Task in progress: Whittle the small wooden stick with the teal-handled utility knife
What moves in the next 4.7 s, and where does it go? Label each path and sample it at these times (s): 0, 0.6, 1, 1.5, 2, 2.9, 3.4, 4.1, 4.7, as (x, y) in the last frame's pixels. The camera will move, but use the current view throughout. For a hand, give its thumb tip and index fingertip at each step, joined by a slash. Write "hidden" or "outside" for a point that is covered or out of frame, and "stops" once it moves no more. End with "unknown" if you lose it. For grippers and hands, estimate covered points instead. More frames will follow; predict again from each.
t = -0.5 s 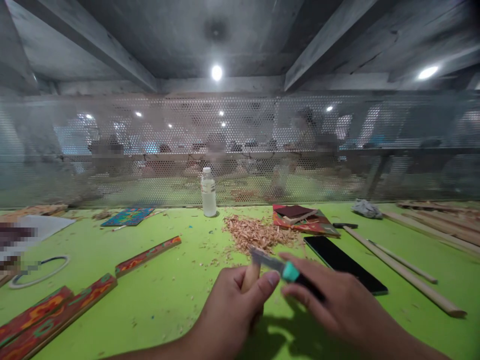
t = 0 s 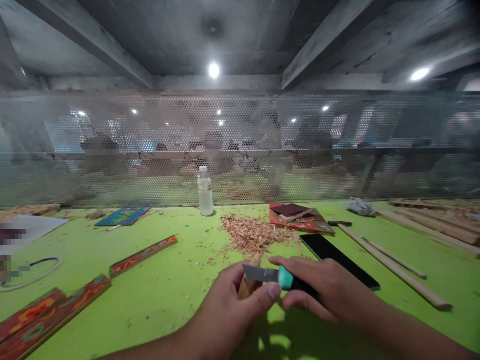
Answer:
small wooden stick: (248, 283) (250, 278) (254, 286) (258, 293) (246, 289) (253, 293) stops
teal-handled utility knife: (284, 279) (297, 247) (289, 291) (297, 251) (287, 278) (286, 292) (283, 294) (290, 276) (286, 288)
left hand: (282, 285)/(272, 286) (282, 284)/(255, 302) (293, 306)/(278, 311) (291, 307)/(263, 321) (283, 293)/(273, 305) (294, 305)/(278, 318) (296, 304)/(282, 313) (292, 300)/(274, 312) (291, 298)/(277, 309)
right hand: (286, 302)/(269, 264) (294, 261)/(283, 236) (290, 320)/(267, 271) (294, 271)/(279, 242) (286, 292)/(269, 265) (294, 307)/(267, 276) (293, 310)/(265, 274) (293, 292)/(269, 262) (293, 305)/(265, 274)

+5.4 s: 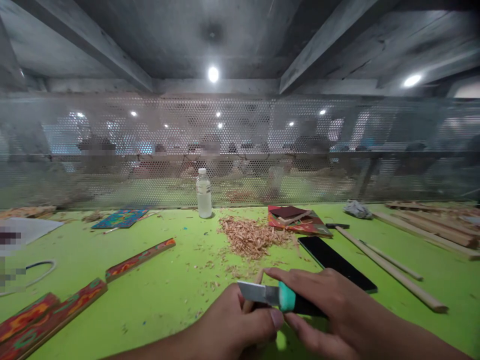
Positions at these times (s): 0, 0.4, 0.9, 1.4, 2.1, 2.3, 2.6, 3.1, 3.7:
small wooden stick: (251, 297) (246, 297) (251, 290) (249, 289) (252, 296) (256, 298) (249, 287) (243, 286) (248, 298)
teal-handled utility knife: (286, 298) (283, 284) (281, 299) (287, 274) (285, 299) (295, 249) (295, 251) (282, 264) (282, 259)
left hand: (290, 317)/(266, 325) (283, 321)/(256, 327) (281, 324)/(262, 323) (280, 319)/(257, 320) (277, 330)/(267, 320) (279, 330)/(257, 320) (280, 297)/(261, 300) (261, 273)/(253, 286) (263, 283)/(265, 289)
right hand: (294, 310)/(263, 279) (291, 290)/(269, 260) (287, 313)/(262, 278) (291, 290)/(270, 262) (292, 308)/(270, 293) (294, 267)/(279, 250) (293, 263)/(280, 246) (279, 270)/(276, 278) (281, 257)/(285, 280)

